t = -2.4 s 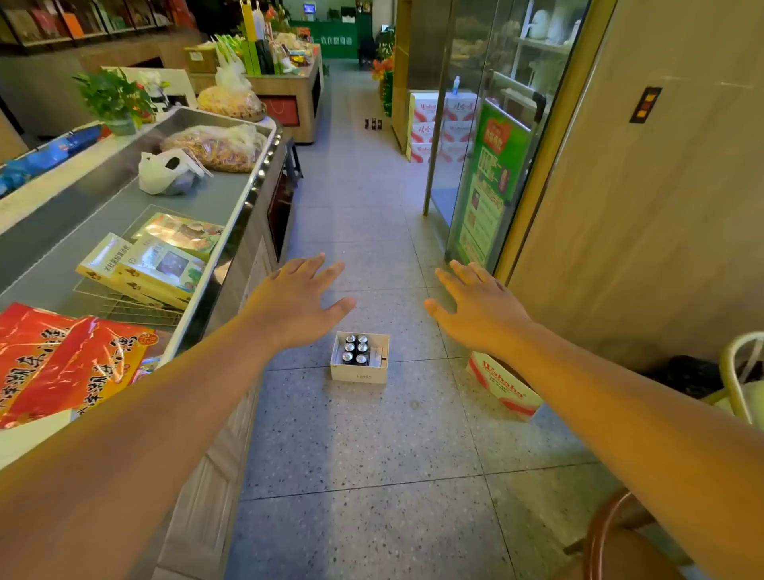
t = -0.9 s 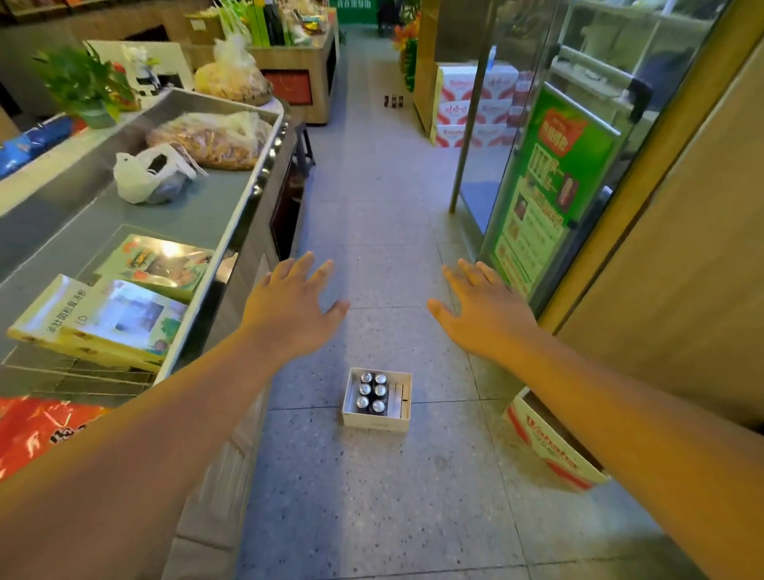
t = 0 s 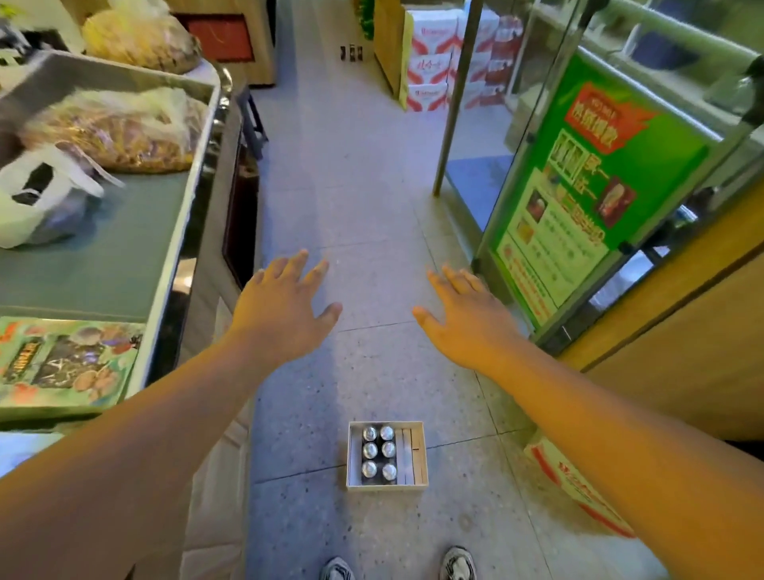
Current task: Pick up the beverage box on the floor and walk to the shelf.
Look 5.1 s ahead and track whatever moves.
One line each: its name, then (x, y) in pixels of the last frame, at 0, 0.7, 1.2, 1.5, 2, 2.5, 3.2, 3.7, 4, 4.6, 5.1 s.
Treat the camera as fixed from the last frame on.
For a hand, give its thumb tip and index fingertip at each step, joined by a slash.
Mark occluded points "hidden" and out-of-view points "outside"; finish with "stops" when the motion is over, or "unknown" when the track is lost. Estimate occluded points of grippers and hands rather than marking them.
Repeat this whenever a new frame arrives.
white cardboard beverage box: (387, 454) (387, 454) (387, 454) (387, 454) (386, 457) (385, 457) (392, 422) (387, 321) (371, 280) (357, 158) (325, 87)
black Pepsi can: (370, 435) (370, 435) (370, 435) (370, 435) (368, 437) (368, 436) (366, 397) (350, 283) (334, 241) (324, 134) (303, 68)
black Pepsi can: (387, 435) (387, 435) (387, 435) (387, 435) (387, 436) (386, 435) (390, 393) (386, 280) (370, 238) (352, 127) (325, 63)
black Pepsi can: (370, 452) (370, 452) (370, 452) (370, 452) (369, 453) (370, 452) (371, 417) (352, 307) (333, 262) (328, 137) (301, 65)
black Pepsi can: (388, 451) (388, 451) (388, 451) (388, 451) (388, 452) (388, 451) (394, 414) (391, 306) (374, 263) (357, 138) (325, 68)
left hand: (338, 301)/(322, 254) (354, 389)/(338, 367) (356, 427)/(342, 410) (354, 440)/(341, 424) (352, 450)/(348, 447) (352, 450)/(349, 450) (345, 416)/(341, 421) (315, 309)/(310, 317) (294, 264)/(295, 272) (300, 146)/(301, 150) (280, 74)/(281, 79)
right hand: (417, 305)/(433, 266) (404, 387)/(409, 362) (397, 420)/(402, 400) (406, 426)/(415, 408) (420, 443)/(420, 438) (420, 443)/(420, 439) (438, 402)/(436, 397) (458, 296)/(461, 289) (442, 254)/(446, 255) (408, 129)/(412, 135) (364, 64)/(370, 72)

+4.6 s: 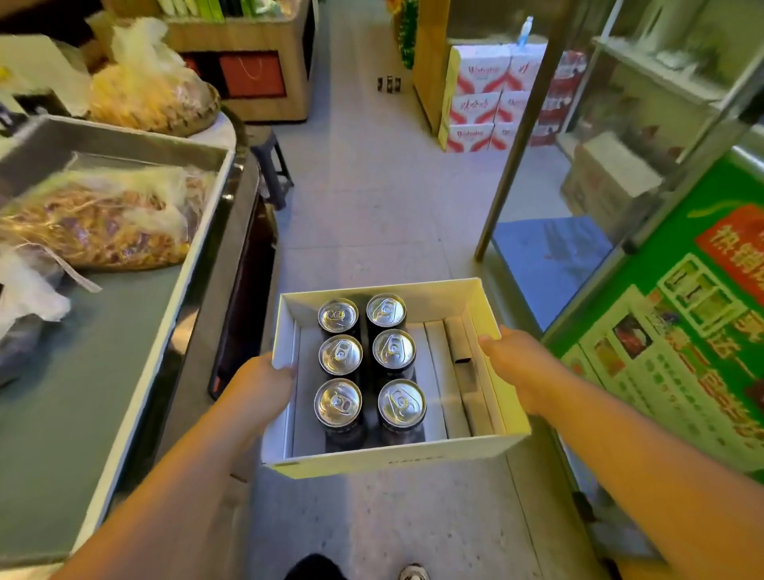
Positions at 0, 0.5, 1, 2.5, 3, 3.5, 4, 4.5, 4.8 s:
white cardboard beverage box: (392, 375) (342, 174) (344, 88) outside outside outside outside outside outside
black Pepsi can: (339, 322) (320, 159) (327, 83) outside outside outside outside outside outside
black Pepsi can: (386, 317) (348, 154) (348, 78) outside outside outside outside outside outside
black Pepsi can: (341, 361) (317, 172) (326, 89) outside outside outside outside outside outside
black Pepsi can: (393, 356) (345, 163) (347, 80) outside outside outside outside outside outside
left hand: (296, 356)/(297, 362) (288, 182)/(290, 187) (306, 97)/(309, 98) outside outside outside outside outside outside
right hand: (483, 333)/(485, 326) (409, 170)/(416, 176) (392, 94)/(395, 101) outside outside outside outside outside outside

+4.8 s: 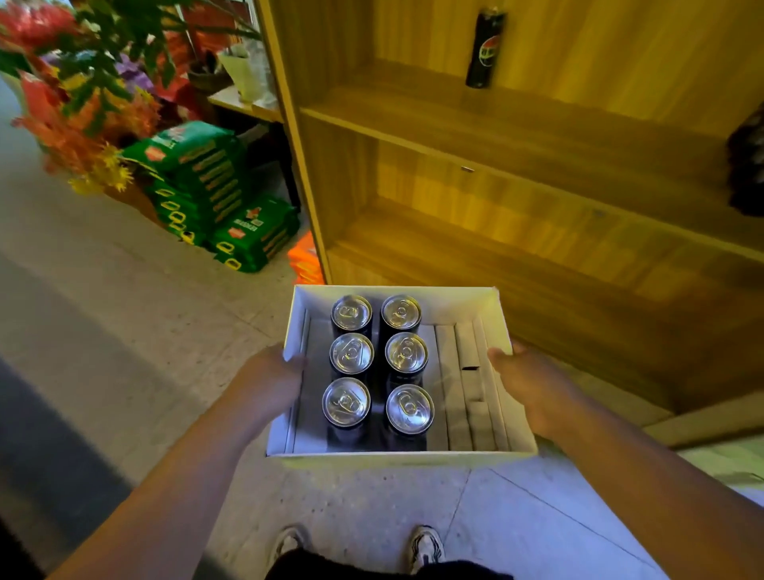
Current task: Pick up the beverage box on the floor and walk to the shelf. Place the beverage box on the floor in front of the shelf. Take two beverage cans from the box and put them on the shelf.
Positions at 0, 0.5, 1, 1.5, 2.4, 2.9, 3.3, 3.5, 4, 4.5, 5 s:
white cardboard beverage box: (400, 374) (356, 333) (376, 375) (385, 408) (389, 423) stops
black Pepsi can: (352, 319) (341, 283) (366, 333) (378, 374) (383, 397) (385, 398) (383, 397) (383, 397) (384, 398) (384, 395) (387, 372)
black Pepsi can: (400, 318) (379, 295) (394, 343) (398, 383) (398, 405) (401, 406) (397, 405) (397, 405) (398, 405) (400, 404) (406, 383)
black Pepsi can: (352, 359) (330, 312) (356, 355) (371, 391) (377, 410) stops
black Pepsi can: (406, 359) (368, 324) (384, 367) (392, 401) (392, 419) stops
left hand: (302, 351)/(303, 363) (298, 294)/(298, 304) (333, 339)/(333, 349) (353, 378)/(350, 380) (364, 400)/(359, 408) (366, 398)/(362, 402) (373, 392)/(371, 384) (385, 398)/(380, 386) (389, 406)/(390, 397) (391, 402)/(389, 393) (395, 381)/(389, 367)
right hand: (491, 347)/(486, 336) (440, 341)/(447, 341) (441, 383)/(448, 378) (430, 415)/(433, 410) (422, 432)/(417, 428) (423, 432)/(420, 428) (421, 418)/(437, 415) (405, 410)/(418, 404) (392, 408)/(398, 401) (393, 405)/(399, 401) (397, 384)/(411, 378)

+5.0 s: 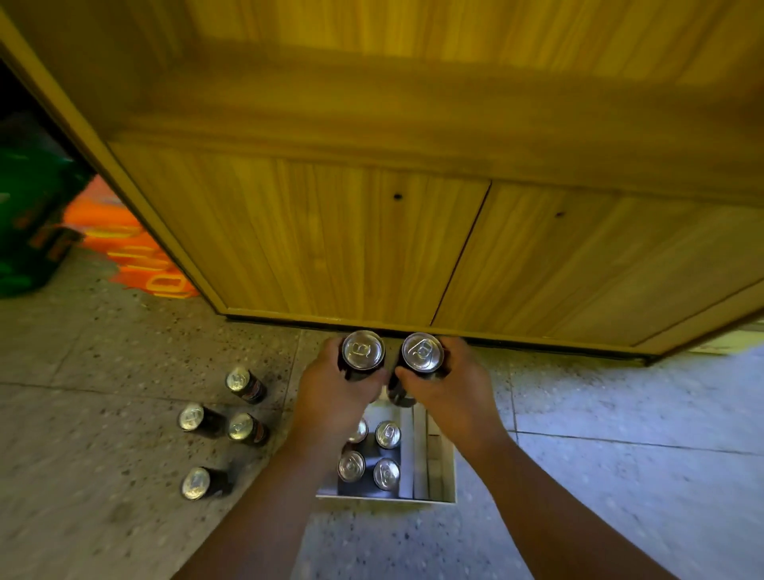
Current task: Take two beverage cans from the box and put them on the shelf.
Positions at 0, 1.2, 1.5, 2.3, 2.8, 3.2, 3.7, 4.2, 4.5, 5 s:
black Pepsi can: (362, 360) hidden hidden outside outside outside outside outside stops
black Pepsi can: (418, 364) hidden hidden outside outside outside outside outside stops

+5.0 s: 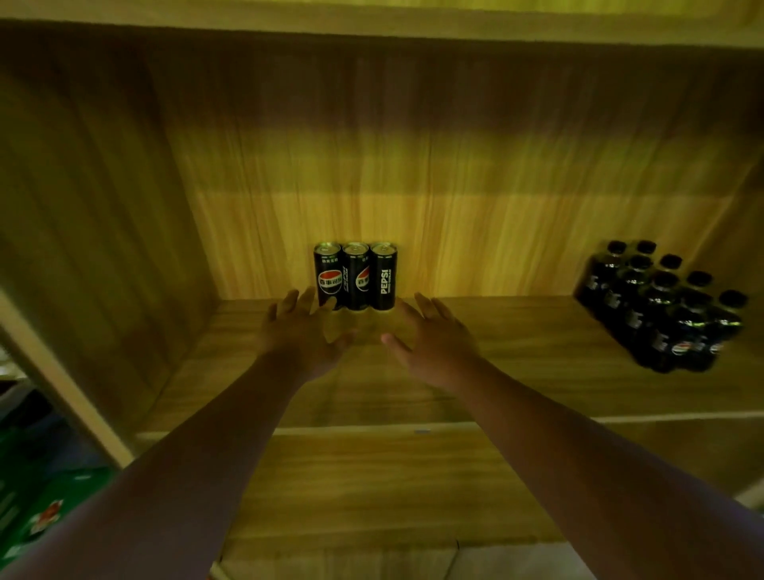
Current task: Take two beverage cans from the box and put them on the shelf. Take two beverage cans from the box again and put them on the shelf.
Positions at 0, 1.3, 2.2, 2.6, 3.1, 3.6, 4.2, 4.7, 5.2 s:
left hand: (353, 330)/(332, 294) outside outside outside outside outside outside outside outside/(451, 552)
right hand: (384, 332)/(402, 297) outside outside outside outside outside outside outside outside/(573, 524)

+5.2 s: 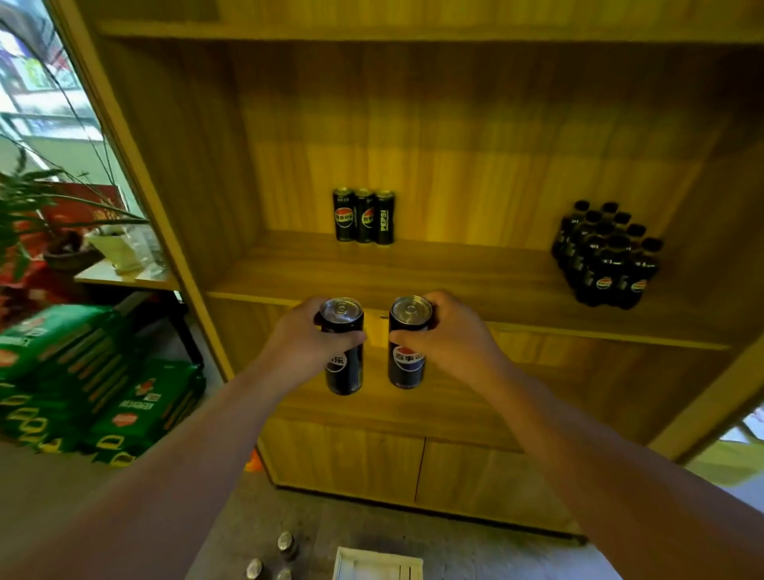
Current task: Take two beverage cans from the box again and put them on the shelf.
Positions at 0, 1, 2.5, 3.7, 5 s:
black Pepsi can: (343, 346) (317, 218) (329, 213) (335, 226) hidden
black Pepsi can: (408, 342) (345, 216) (349, 213) (356, 228) hidden
left hand: (364, 329)/(343, 304) (335, 217)/(324, 208) (343, 214)/(332, 205) (366, 342)/(350, 308) outside/(360, 563)
right hand: (391, 336)/(410, 304) (339, 214)/(351, 204) (345, 213)/(363, 204) (380, 338)/(394, 309) outside/(373, 570)

